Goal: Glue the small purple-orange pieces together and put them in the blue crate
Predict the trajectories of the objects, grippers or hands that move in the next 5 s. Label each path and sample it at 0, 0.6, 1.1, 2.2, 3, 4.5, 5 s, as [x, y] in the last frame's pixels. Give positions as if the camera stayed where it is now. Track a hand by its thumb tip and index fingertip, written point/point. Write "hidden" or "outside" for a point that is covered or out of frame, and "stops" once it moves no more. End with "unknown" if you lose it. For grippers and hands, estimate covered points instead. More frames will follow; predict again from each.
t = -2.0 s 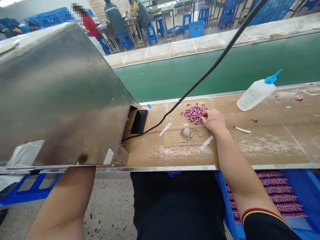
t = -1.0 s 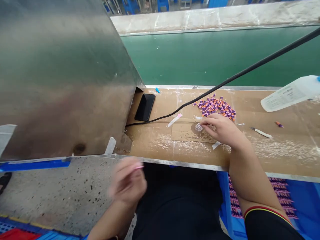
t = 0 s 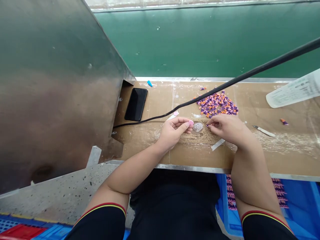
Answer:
small purple-orange piece: [207, 125] [197, 124] [193, 123] [192, 125] [193, 126] [240, 144] [236, 143]
small pink piece: [191, 123] [193, 123] [187, 120] [190, 123] [192, 123] [239, 143] [236, 143]
left hand: [194, 122]/[192, 124] [194, 126]/[195, 124] [186, 119]/[187, 122] [188, 129]/[193, 128] [190, 132]/[195, 127] [189, 132]/[194, 130] [191, 130]/[194, 126]
right hand: [210, 126]/[208, 128] [197, 124]/[198, 124] [192, 127]/[191, 124] [192, 130]/[191, 126] [192, 130]/[191, 126] [236, 147]/[238, 141] [234, 143]/[235, 143]

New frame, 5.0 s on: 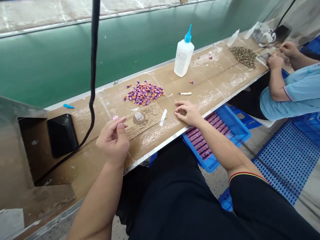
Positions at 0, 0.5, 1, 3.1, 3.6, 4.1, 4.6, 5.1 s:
small purple-orange piece: [177, 113] [219, 118] hidden hidden hidden hidden hidden hidden
small purple-orange piece: hidden hidden hidden hidden [140, 108] [138, 113] [133, 105] [127, 111]
right hand: [175, 114]/[176, 114] [215, 118]/[215, 119] [225, 143]/[225, 142] [152, 94]/[150, 96] [141, 108]/[140, 110] [138, 113]/[139, 115] [132, 107]/[131, 106] [126, 112]/[125, 111]

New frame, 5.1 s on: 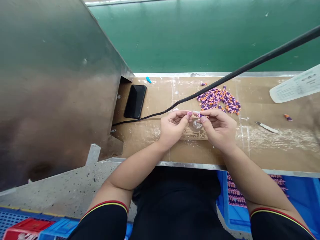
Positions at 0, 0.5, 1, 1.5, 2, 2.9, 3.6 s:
small purple-orange piece: [201, 116] [196, 118] [195, 118] [194, 120] [194, 120] [193, 120] [220, 114]
small pink piece: [190, 114] [190, 115] [192, 117] [192, 118] [193, 119] [191, 119] [219, 114]
left hand: [194, 115]/[192, 114] [192, 115]/[191, 113] [193, 119]/[194, 116] [191, 120]/[195, 119] [191, 120]/[195, 120] [192, 123]/[195, 121] [195, 123]/[197, 115]
right hand: [199, 117]/[199, 115] [196, 119]/[194, 117] [196, 119]/[192, 117] [195, 121]/[191, 120] [196, 121]/[192, 121] [194, 122]/[191, 122] [221, 119]/[218, 116]

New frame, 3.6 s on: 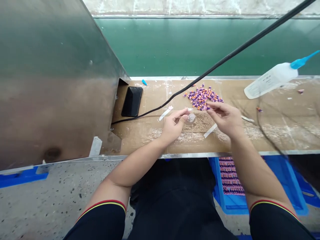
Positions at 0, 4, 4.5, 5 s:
right hand: [209, 111]/[206, 109] [205, 105]/[204, 105] [208, 106]/[206, 105] [208, 101]/[207, 103]

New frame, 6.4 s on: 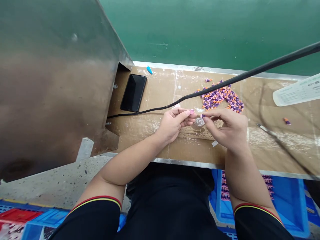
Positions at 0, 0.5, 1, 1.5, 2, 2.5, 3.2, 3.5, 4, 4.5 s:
small purple-orange piece: [203, 117] [201, 113] [203, 112] [197, 113] [197, 114] [196, 115] [198, 114] [199, 115] [232, 109] [234, 136]
small pink piece: [192, 112] [193, 110] [192, 111] [193, 112] [194, 113] [194, 113] [196, 113] [197, 114] [229, 111] [232, 136]
left hand: [194, 111]/[192, 113] [194, 111]/[194, 112] [196, 112]/[195, 112] [193, 113]/[193, 113] [196, 114]/[195, 113] [196, 118]/[198, 114] [195, 121]/[198, 113] [195, 123]/[199, 114] [191, 115]/[195, 105] [195, 119]/[196, 116]
right hand: [205, 117]/[202, 117] [202, 116]/[202, 114] [204, 115]/[203, 113] [199, 116]/[196, 116] [197, 116]/[197, 116] [197, 117]/[196, 117] [199, 117]/[198, 117] [198, 118]/[199, 119] [228, 115]/[230, 109] [240, 140]/[241, 128]

